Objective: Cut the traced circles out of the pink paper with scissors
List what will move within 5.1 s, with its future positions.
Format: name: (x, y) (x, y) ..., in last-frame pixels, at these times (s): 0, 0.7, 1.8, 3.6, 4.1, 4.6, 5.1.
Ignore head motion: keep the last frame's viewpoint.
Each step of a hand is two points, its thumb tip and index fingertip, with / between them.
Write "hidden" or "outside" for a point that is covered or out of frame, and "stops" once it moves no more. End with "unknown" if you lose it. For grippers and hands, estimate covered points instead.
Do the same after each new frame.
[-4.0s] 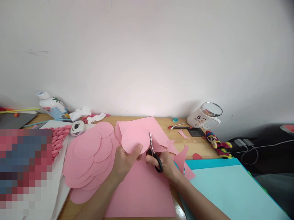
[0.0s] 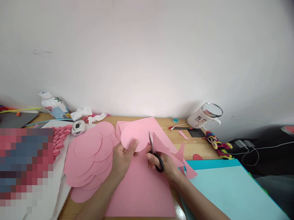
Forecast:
black-handled scissors: (154, 153) (157, 150) (162, 146) (161, 147) (160, 148) (147, 163) (144, 172)
pink paper circle: (135, 137) (133, 136) (118, 135) hidden hidden hidden hidden
pink paper sheet with circular holes: (167, 149) (166, 141) (159, 136) (118, 134) (117, 140) (105, 143) (101, 141)
left hand: (139, 142)/(138, 152) (139, 143)/(138, 154) (108, 134)/(117, 134) (126, 138)/(120, 134) (142, 145)/(135, 133) (124, 138)/(117, 131) (119, 140)/(112, 133)
right hand: (145, 155)/(152, 165) (148, 151)/(151, 153) (153, 143)/(155, 142) (151, 145)/(155, 143) (150, 148)/(153, 147) (137, 179)/(140, 166) (135, 192)/(136, 174)

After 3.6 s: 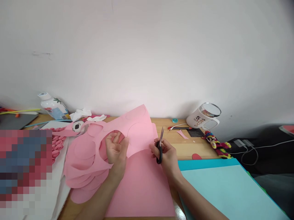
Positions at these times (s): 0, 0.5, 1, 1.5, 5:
black-handled scissors: (160, 147) (159, 148) (147, 163) (143, 172) (154, 158)
pink paper sheet with circular holes: (117, 134) (117, 140) (105, 144) (101, 141) (112, 152)
left hand: (126, 138)/(120, 134) (141, 146)/(135, 133) (123, 139)/(117, 132) (119, 140)/(111, 133) (144, 148)/(148, 145)
right hand: (150, 145)/(154, 143) (150, 148)/(153, 147) (137, 178)/(140, 166) (134, 192)/(136, 174) (142, 162)/(147, 145)

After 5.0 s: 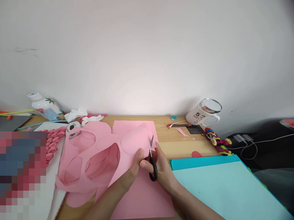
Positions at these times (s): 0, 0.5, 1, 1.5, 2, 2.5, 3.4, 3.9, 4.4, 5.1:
pink paper sheet with circular holes: (108, 154) (108, 154) (107, 156) (108, 154) (108, 152) (108, 153) (111, 147) (110, 146) (110, 147) (110, 144)
left hand: (142, 149)/(146, 145) (142, 148)/(142, 143) (141, 149)/(145, 157) (143, 152)/(143, 146) (140, 149)/(140, 139) (138, 149)/(139, 144) (137, 151)/(131, 143) (136, 151)/(132, 140) (137, 150)/(134, 143) (135, 149)/(132, 144)
right hand: (139, 164)/(145, 145) (139, 163)/(145, 151) (139, 163)/(147, 157) (140, 165)/(147, 155) (139, 164)/(148, 157) (141, 164)/(148, 156) (140, 163)/(145, 150) (140, 162)/(147, 151) stops

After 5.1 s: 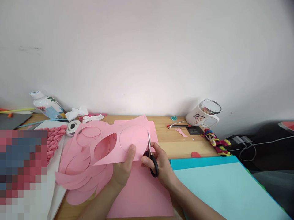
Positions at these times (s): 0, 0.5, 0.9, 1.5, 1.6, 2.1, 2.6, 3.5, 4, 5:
pink paper sheet with circular holes: (111, 143) (112, 141) (112, 141) (112, 141) (112, 141) (114, 139) (115, 139) (115, 138) (116, 137) (119, 136)
left hand: (135, 148)/(132, 143) (136, 147)/(133, 137) (136, 147)/(133, 140) (136, 146)/(132, 138) (136, 146)/(131, 137) (132, 146)/(129, 136) (134, 147)/(130, 140) (132, 145)/(129, 136) (132, 145)/(130, 137) (133, 144)/(128, 134)
right hand: (140, 159)/(147, 151) (141, 160)/(146, 145) stops

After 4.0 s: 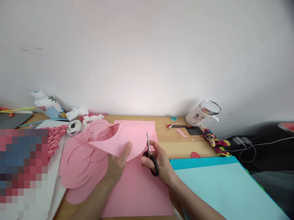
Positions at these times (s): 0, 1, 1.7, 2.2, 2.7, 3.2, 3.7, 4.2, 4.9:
black-handled scissors: (151, 155) (151, 155) (151, 154) (153, 154) (146, 159) stops
pink paper sheet with circular holes: (116, 137) (119, 136) (119, 136) (126, 133) (121, 134) (125, 134) (125, 134) (125, 134) (128, 133)
left hand: (132, 145)/(129, 137) (133, 143)/(128, 134) (130, 143)/(127, 135) (148, 159)/(147, 148) (136, 146)/(129, 135) (138, 147)/(131, 134) (139, 147)/(135, 135) (138, 147)/(134, 135) (137, 146)/(136, 141)
right hand: (139, 160)/(146, 146) (140, 160)/(146, 146) (139, 159)/(146, 147) (141, 156)/(147, 147) (135, 165)/(144, 159) (137, 164)/(145, 155) (137, 162)/(147, 156) stops

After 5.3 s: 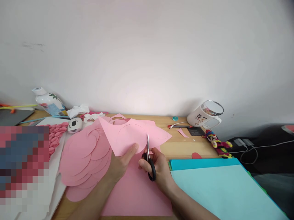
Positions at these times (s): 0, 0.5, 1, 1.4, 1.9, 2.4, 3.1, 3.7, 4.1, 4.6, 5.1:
pink paper sheet with circular holes: (129, 131) (131, 132) (133, 132) (136, 132) (136, 133) (137, 132) (137, 132) (137, 132) (137, 132) (141, 133) (141, 133)
left hand: (138, 145)/(137, 145) (138, 145)/(137, 139) (138, 144)/(137, 139) (138, 146)/(131, 132) (138, 146)/(132, 133) (138, 144)/(134, 132) (138, 144)/(133, 129) (137, 143)/(138, 139) (137, 144)/(133, 135) (139, 146)/(136, 136) (139, 146)/(136, 136)

